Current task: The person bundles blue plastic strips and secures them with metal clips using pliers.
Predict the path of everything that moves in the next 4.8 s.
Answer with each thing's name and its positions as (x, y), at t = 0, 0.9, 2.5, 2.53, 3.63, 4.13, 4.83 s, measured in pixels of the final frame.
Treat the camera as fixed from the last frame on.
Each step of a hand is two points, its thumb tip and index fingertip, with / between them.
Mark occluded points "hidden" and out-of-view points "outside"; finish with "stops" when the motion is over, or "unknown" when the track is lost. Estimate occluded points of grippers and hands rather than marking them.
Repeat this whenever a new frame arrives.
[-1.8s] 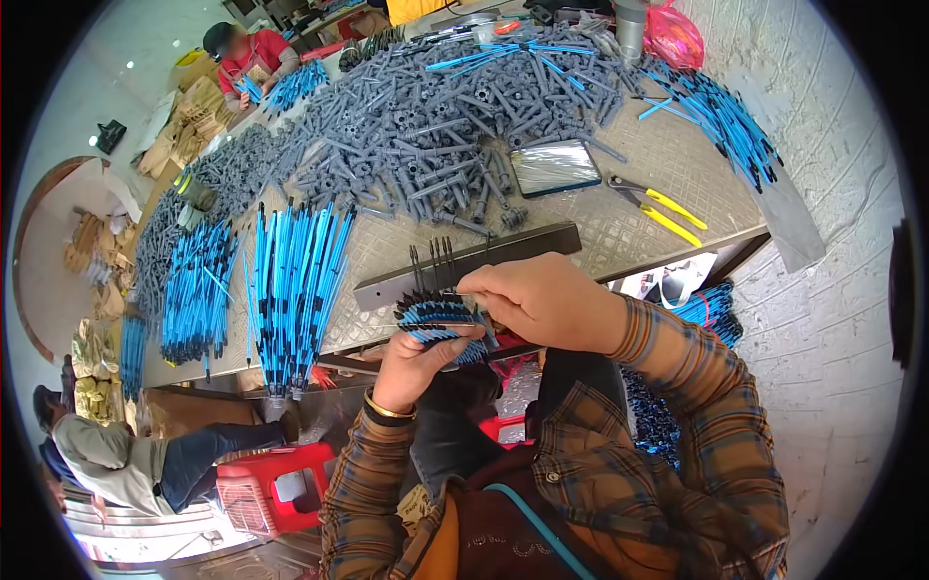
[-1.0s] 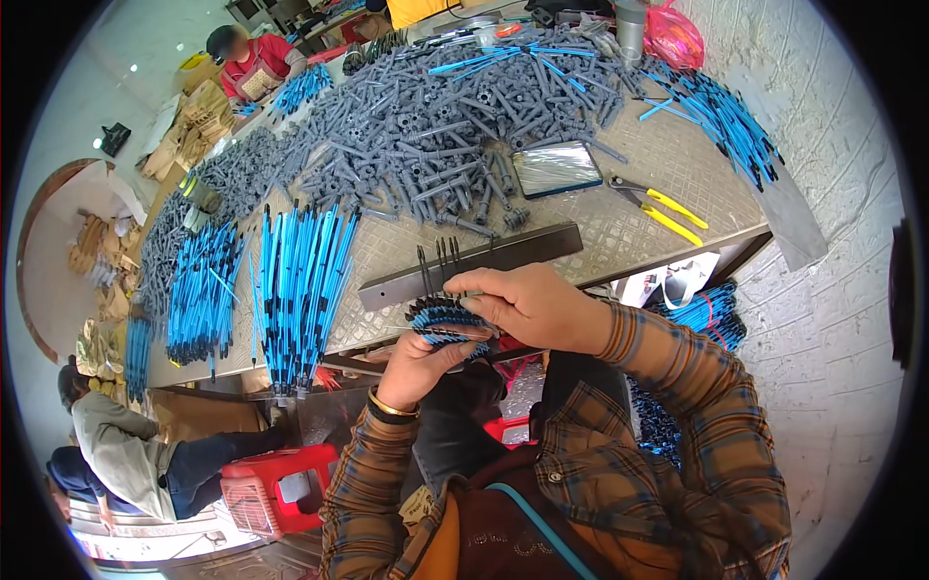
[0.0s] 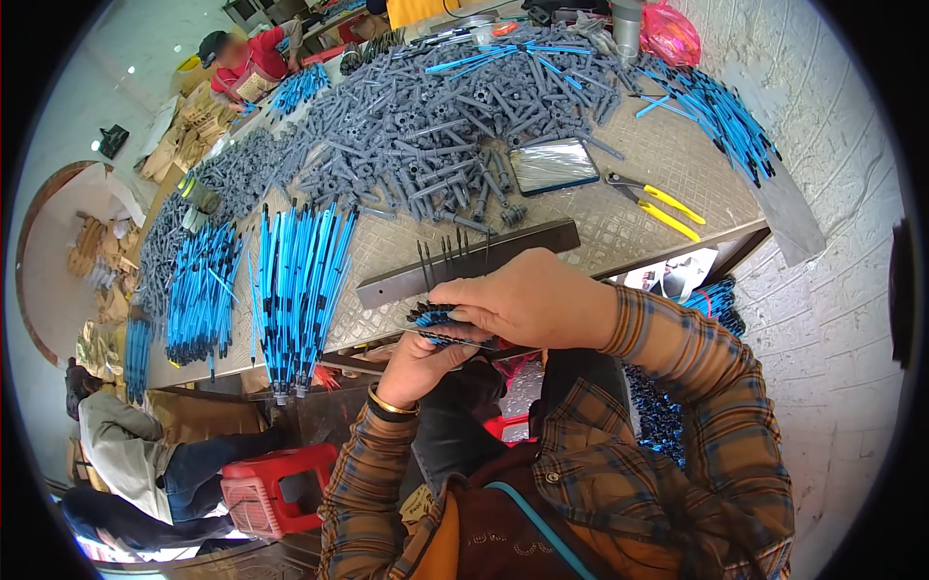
right hand: (471, 314)/(450, 298) (460, 313)/(441, 300) (405, 306)/(413, 299) (411, 305)/(417, 299) (531, 171)/(529, 167) (520, 236)/(507, 227) (490, 235)/(477, 231)

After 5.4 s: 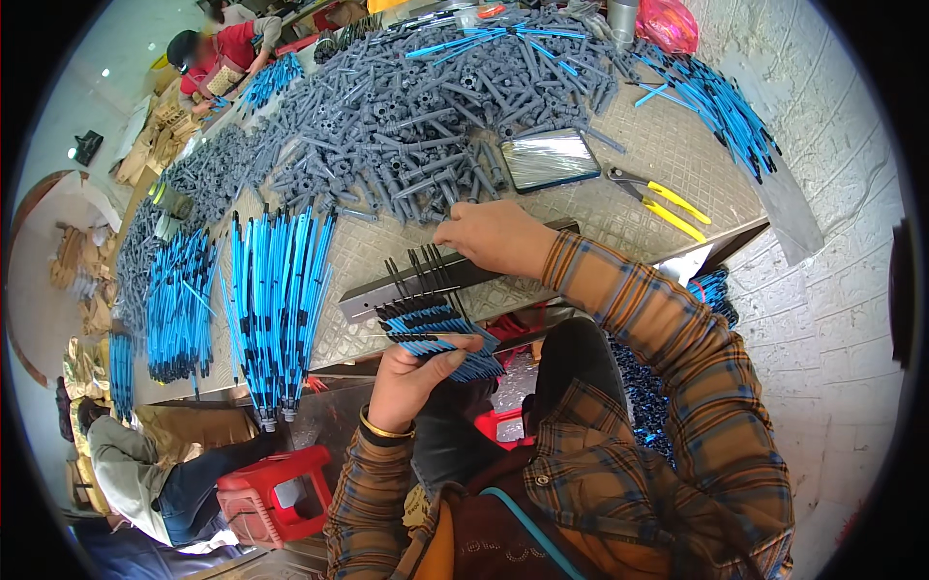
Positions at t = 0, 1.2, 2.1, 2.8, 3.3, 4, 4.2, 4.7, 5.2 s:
bundle of blue and black plastic strips: (433, 329) (428, 334) (423, 336) (473, 456) (481, 465) (456, 412) (456, 408) (462, 398) (476, 395)
thin metal wire: hidden hidden (398, 343) (436, 485) (431, 446) (425, 389) (425, 371) (426, 360) (441, 348)
left hand: (459, 357)/(469, 343) (444, 368)/(458, 351) (429, 372)/(443, 358) (465, 503)/(479, 487) (479, 474)/(480, 463) (460, 417)/(459, 400) (434, 413)/(423, 391) (391, 385)/(396, 377) (382, 351)/(394, 346)
right hand: (456, 246)/(445, 242) (434, 250)/(431, 247) (436, 267)/(431, 256) (504, 400)/(496, 396) (532, 473)/(495, 457) (452, 430)/(453, 427) (450, 420)/(449, 419) (449, 415)/(448, 412) (459, 405)/(458, 411)

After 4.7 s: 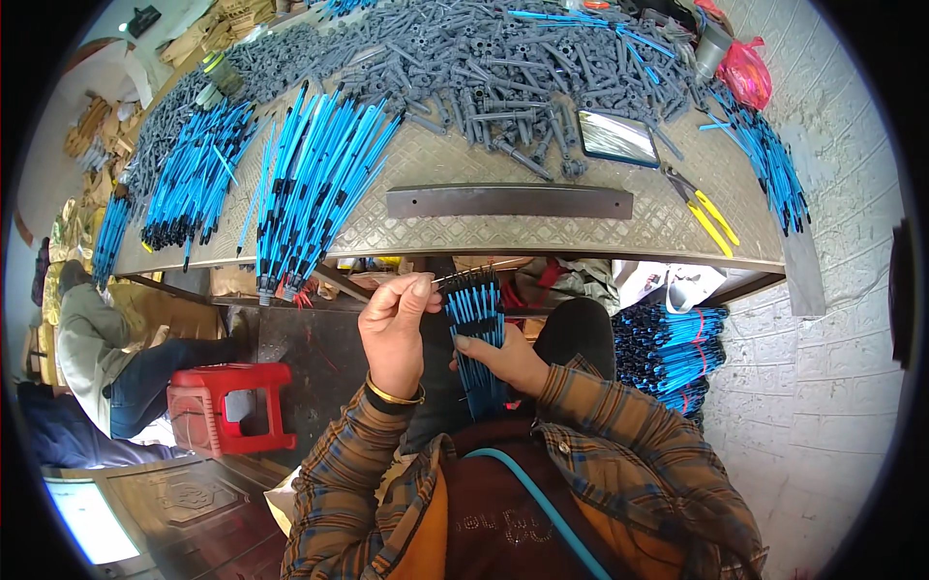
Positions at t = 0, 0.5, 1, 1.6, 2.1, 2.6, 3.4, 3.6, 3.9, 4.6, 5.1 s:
bundle of blue and black plastic strips: (476, 329) (492, 329) (506, 334) (482, 318) (472, 320) (470, 325) (465, 324) (464, 324) (461, 326) (458, 333) (461, 339)
gray plastic hub tube: (572, 167) (572, 167) (515, 201) (430, 257) (428, 272) (431, 275) (424, 264) (423, 266) (422, 279) (426, 279) (433, 285)
thin metal wire: (459, 274) (472, 271) (490, 285) (473, 257) (467, 259) (473, 259) (454, 264) (453, 263) (452, 267) (457, 273) (464, 276)
left hand: (422, 284)/(427, 279) (428, 243)/(439, 244) (569, 170)/(565, 158) (416, 242)/(428, 229) (415, 259)/(427, 247) (423, 276)/(432, 253) (427, 287)/(427, 258) (425, 291)/(428, 257) (420, 303)/(429, 261) (430, 304)/(435, 261) (430, 306)/(433, 275)
right hand: (459, 341)/(456, 341) (474, 332)/(468, 341) (491, 339)/(482, 343) (466, 325)/(461, 333) (456, 331)/(453, 339) (455, 334)/(453, 344) (449, 335)/(449, 340) (452, 327)/(447, 339) (453, 326)/(443, 346) (453, 332)/(438, 344) (455, 339)/(441, 352)

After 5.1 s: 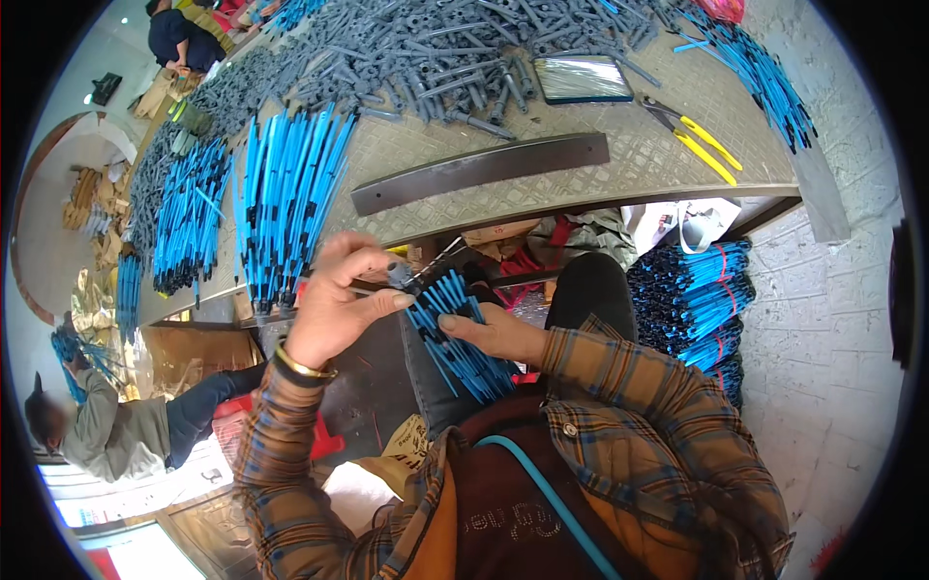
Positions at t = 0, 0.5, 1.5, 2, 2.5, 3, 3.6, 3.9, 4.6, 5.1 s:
bundle of blue and black plastic strips: (451, 320) (439, 319) (452, 322) (455, 323) (454, 329) (448, 323) (454, 324) (457, 325) (458, 326) (458, 338)
gray plastic hub tube: (399, 275) (382, 267) (396, 269) (403, 274) (403, 285) (399, 281) (401, 273) (402, 269) (399, 274) (402, 292)
thin metal wire: (437, 258) (434, 257) (428, 254) (429, 263) (428, 279) (426, 273) (429, 260) (435, 263) (433, 272) (431, 280)
left hand: (402, 296)/(399, 265) (396, 284)/(395, 257) (410, 291)/(415, 258) (424, 297)/(428, 269) (420, 308)/(426, 281) (416, 301)/(418, 263) (421, 276)/(423, 263) (425, 266)/(426, 265) (404, 270)/(425, 263) (441, 290)/(425, 286)
right hand: (442, 322)/(437, 336) (430, 325)/(439, 307) (450, 319)/(443, 320) (450, 326)/(452, 330) (450, 331)/(449, 333) (451, 322)/(459, 309) (449, 317)/(459, 315) (450, 317)/(461, 308) (444, 308)/(450, 299) (462, 333)/(458, 321)

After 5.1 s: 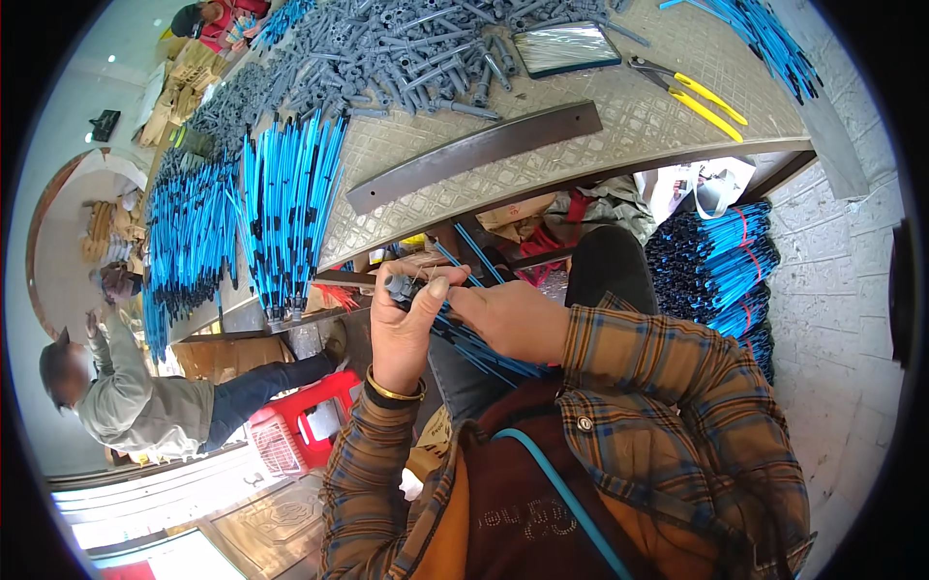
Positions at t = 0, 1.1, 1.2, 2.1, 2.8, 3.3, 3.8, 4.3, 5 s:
bundle of blue and black plastic strips: (464, 328) (438, 326) (460, 318) (497, 318) (514, 317) (515, 312) (516, 326) (518, 328) (512, 321)
gray plastic hub tube: (402, 287) (397, 321) (432, 312) (477, 293) (492, 303) (495, 295) (497, 314) (501, 316) (486, 330)
yellow-handled pliers: (691, 96) (691, 96) (691, 96) (691, 96) (677, 91) (627, 219) (576, 279) (578, 288) (577, 342)
thin metal wire: (433, 271) (446, 295) (459, 297) hidden hidden hidden hidden hidden hidden
left hand: (440, 281)/(425, 279) (425, 308)/(405, 311) (461, 296)/(443, 297) (498, 291)/(477, 280) (514, 297)/(503, 295) (519, 292)/(504, 290) (525, 315)/(509, 304) (528, 324)/(513, 307) (532, 364)/(514, 310)
right hand: (470, 322)/(465, 310) (487, 289)/(471, 256) (483, 309)/(464, 273) (493, 291)/(488, 280) (685, 103)/(699, 94) (654, 251)/(636, 227) (624, 299)/(590, 280) (624, 307)/(598, 290) (620, 360)/(591, 345)

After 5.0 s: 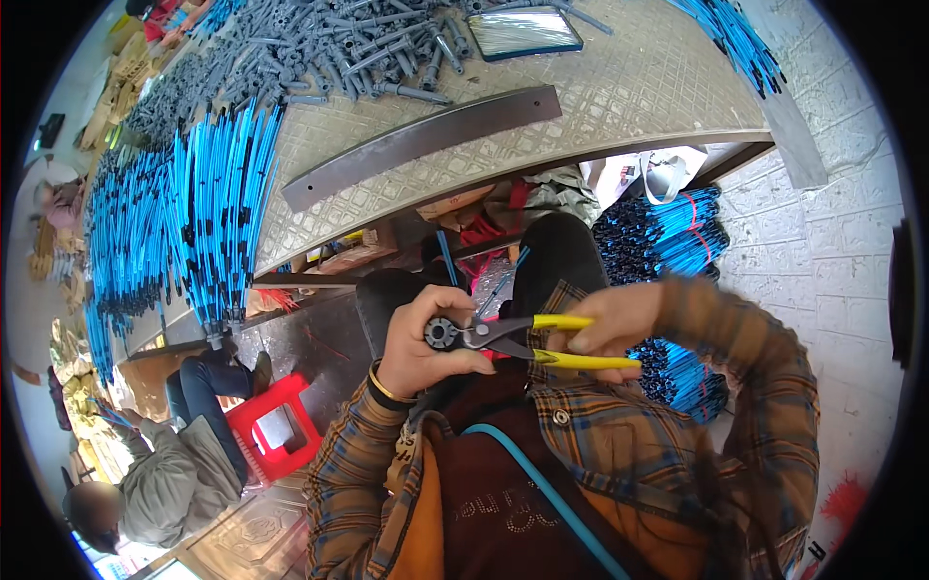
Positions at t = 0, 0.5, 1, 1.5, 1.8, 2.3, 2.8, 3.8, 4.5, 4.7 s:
bundle of blue and black plastic strips: (467, 322) (463, 320) (451, 314) (447, 311) (454, 322) (454, 327) (459, 330) (425, 344) (431, 332) (435, 329)
gray plastic hub tube: (440, 333) (436, 333) (424, 323) (418, 317) (429, 327) (431, 333) (432, 338) (361, 344) (387, 329) (394, 323)
yellow-handled pliers: (537, 339) (528, 342) (511, 337) (504, 323) (511, 342) (510, 338) (519, 346) (424, 301) (474, 328) (476, 326)
left hand: (492, 366)/(468, 311) (483, 357)/(465, 307) (471, 361)/(458, 318) (467, 348)/(449, 301) (478, 354)/(468, 303) (479, 358)/(472, 316) (480, 359)/(474, 323) (399, 357)/(374, 267) (443, 337)/(424, 292) (446, 334)/(424, 287)
right hand: (582, 355)/(549, 340) (583, 362)/(540, 371) (557, 375)/(514, 339) (558, 361)/(520, 332) (547, 347)/(541, 368) (549, 337)/(553, 354) (549, 351)/(553, 364) (441, 329)/(444, 315) (517, 337)/(522, 336) (525, 342)/(523, 332)

